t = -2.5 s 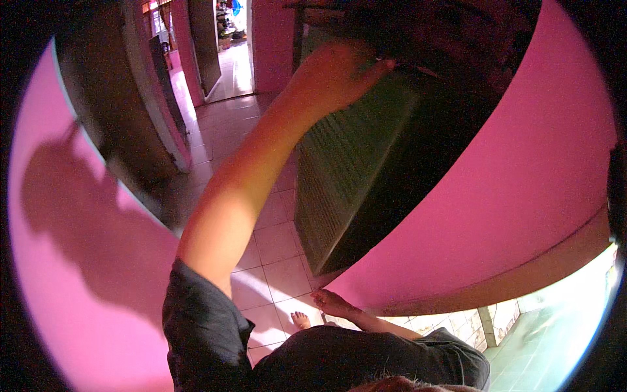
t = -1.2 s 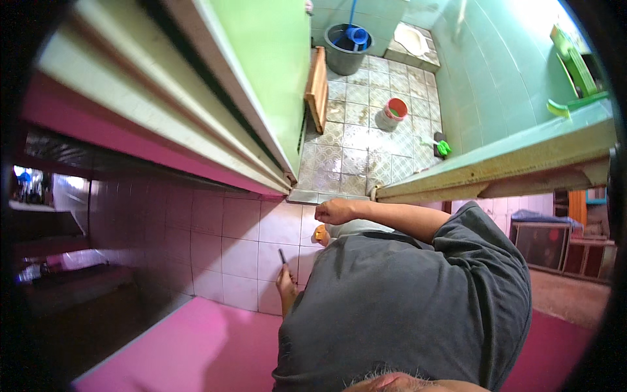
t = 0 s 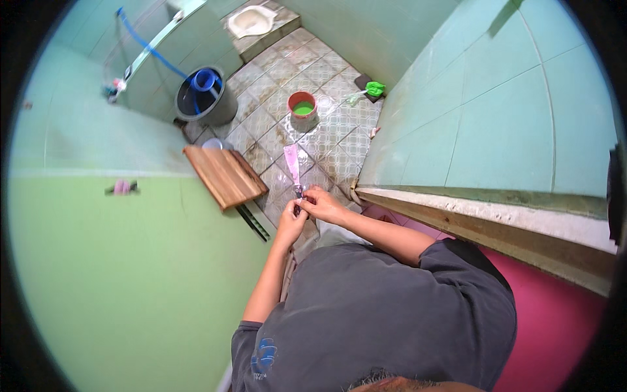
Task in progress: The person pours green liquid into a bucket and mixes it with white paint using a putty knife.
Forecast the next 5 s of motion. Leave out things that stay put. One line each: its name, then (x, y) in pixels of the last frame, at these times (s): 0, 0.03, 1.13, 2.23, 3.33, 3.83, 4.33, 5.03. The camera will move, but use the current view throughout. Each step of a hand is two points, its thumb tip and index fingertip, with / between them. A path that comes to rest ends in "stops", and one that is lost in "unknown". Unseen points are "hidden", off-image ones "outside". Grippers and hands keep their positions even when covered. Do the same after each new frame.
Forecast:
putty knife with dark handle: (296, 182) (298, 177) (280, 115) (263, 149) (272, 170) (281, 161) (277, 163) (237, 94)
white plastic paint bucket: hidden hidden (380, 283) (380, 283) (378, 266) (359, 232) (317, 183) (266, 90)
left hand: (306, 207)/(303, 204) (306, 201)/(304, 198) (282, 124)/(276, 128) (254, 162)/(252, 168) (270, 179)/(262, 189) (284, 174)/(281, 181) (289, 169)/(283, 176) (246, 100)/(241, 103)
right hand: (297, 203)/(303, 200) (299, 197)/(303, 195) (360, 281)/(351, 281) (360, 287)/(350, 286) (380, 278)/(386, 280) (371, 241)/(378, 236) (335, 187)/(342, 185) (285, 87)/(293, 85)

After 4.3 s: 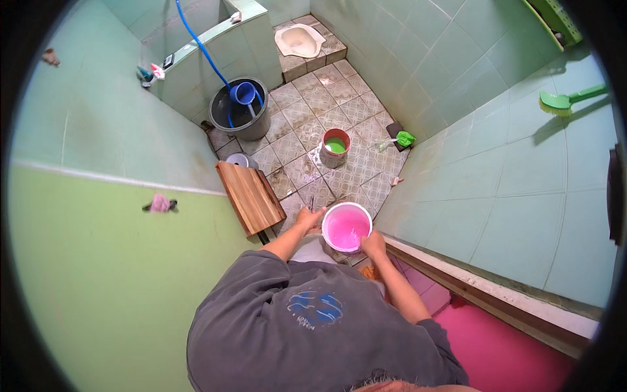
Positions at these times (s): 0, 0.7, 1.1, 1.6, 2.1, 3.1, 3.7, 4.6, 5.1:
putty knife with dark handle: (312, 201) (287, 124) (279, 87) (281, 49) (231, 94) (239, 111) (245, 115) (234, 123) (243, 120)
white plastic paint bucket: (347, 229) (317, 127) (309, 82) (313, 39) (316, 35) (319, 31) (319, 20) (323, 10) (347, 47)
left hand: (322, 210)/(314, 215) (296, 133)/(289, 134) (290, 94)/(283, 96) (295, 54)/(290, 61) (242, 96)/(239, 103) (252, 107)/(255, 114) (256, 109)/(261, 117) (242, 125)/(241, 135) (248, 125)/(246, 133)
right hand: (363, 236)/(369, 234) (338, 133)/(345, 132) (316, 104)/(318, 97) (318, 53)/(322, 48) (315, 40)/(322, 39) (313, 32)/(317, 32) (309, 20)/(314, 21) (347, 2)/(342, 6) (349, 70)/(349, 68)

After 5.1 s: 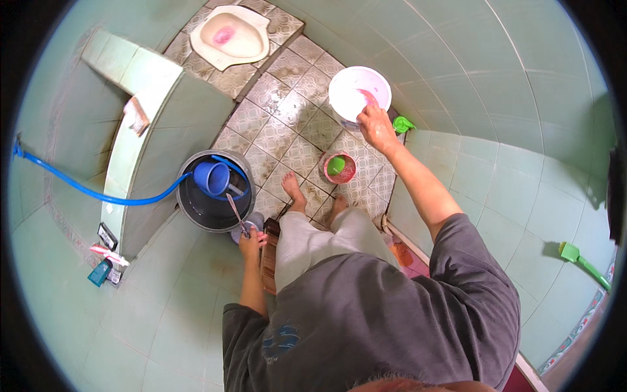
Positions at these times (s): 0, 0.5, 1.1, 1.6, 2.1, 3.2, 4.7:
putty knife with dark handle: (239, 218) (264, 205) (304, 161) (313, 118) (317, 131) (326, 133) (326, 138)
white plastic paint bucket: (360, 96) (402, 143) (387, 143) (361, 124) stops
knotted green plastic bag: (403, 124) (403, 124) (403, 124) (403, 124) (403, 124) (405, 121) (356, 120)
left hand: (252, 225)/(252, 229) (280, 214)/(279, 219) (316, 169)/(314, 174) (319, 127)/(319, 129) (320, 135)/(320, 136) (327, 136)/(329, 140) (329, 140)/(330, 142)
right hand: (362, 124)/(361, 119) (399, 167)/(398, 164) (387, 160)/(384, 158) (363, 141)/(362, 136) (409, 124)/(410, 126) (416, 118)/(418, 118) (364, 116)/(365, 113)

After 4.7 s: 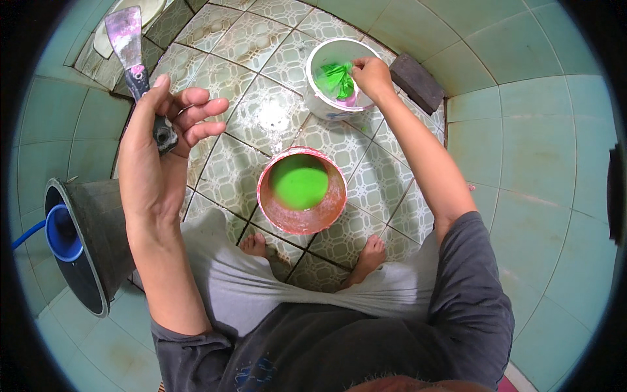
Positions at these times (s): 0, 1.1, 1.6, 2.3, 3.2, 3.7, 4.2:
putty knife with dark handle: (137, 73) (134, 74) (255, 79) (394, 105) (296, 163) (304, 167) (300, 150)
red paint bucket: (302, 191) (302, 191) (302, 191) (308, 179) (304, 156) (310, 159) (305, 148)
left hand: (160, 80)/(179, 94) (156, 79)/(170, 100) (271, 79)/(299, 84) (272, 160)/(267, 152) (285, 133)/(280, 120) (296, 134)/(291, 119) (287, 126)/(282, 111)
right hand: (354, 69)/(356, 64) (396, 77)/(401, 77) (322, 116)/(296, 122) (449, 106)/(431, 103) (314, 173)/(318, 164) (315, 172)/(322, 165) (311, 160)/(317, 151)

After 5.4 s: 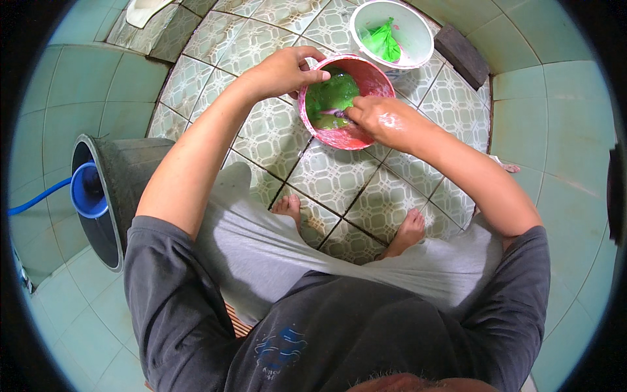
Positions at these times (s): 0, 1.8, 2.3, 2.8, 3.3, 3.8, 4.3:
putty knife with dark handle: (337, 114) (359, 98) (348, 98) (346, 92) (357, 101) (362, 109) (350, 99)
right hand: (362, 121)/(351, 110) (367, 109)/(375, 104) (358, 116)/(365, 112) (351, 100)/(360, 96) (363, 110)/(373, 105) (366, 112)/(377, 111) (358, 103)/(367, 99)

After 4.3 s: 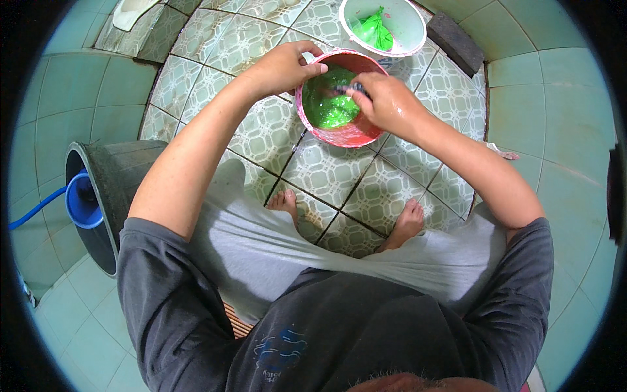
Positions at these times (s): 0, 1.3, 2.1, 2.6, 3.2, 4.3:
putty knife with dark handle: (343, 89) (339, 85) (333, 80) (342, 98) (342, 85) (346, 95)
red paint bucket: (344, 99) (340, 94) (334, 94) (335, 90) (339, 87) (343, 87)
left hand: (327, 70)/(321, 59) (317, 64)/(314, 57) (311, 57)/(306, 62) (315, 57)/(309, 55) (323, 58)/(313, 50) (329, 61)/(317, 52)
right hand: (351, 93)/(360, 90) (364, 104)/(348, 88) (355, 91)/(345, 82) (348, 95)/(360, 95) (347, 94)/(356, 88) (352, 91)/(365, 92)

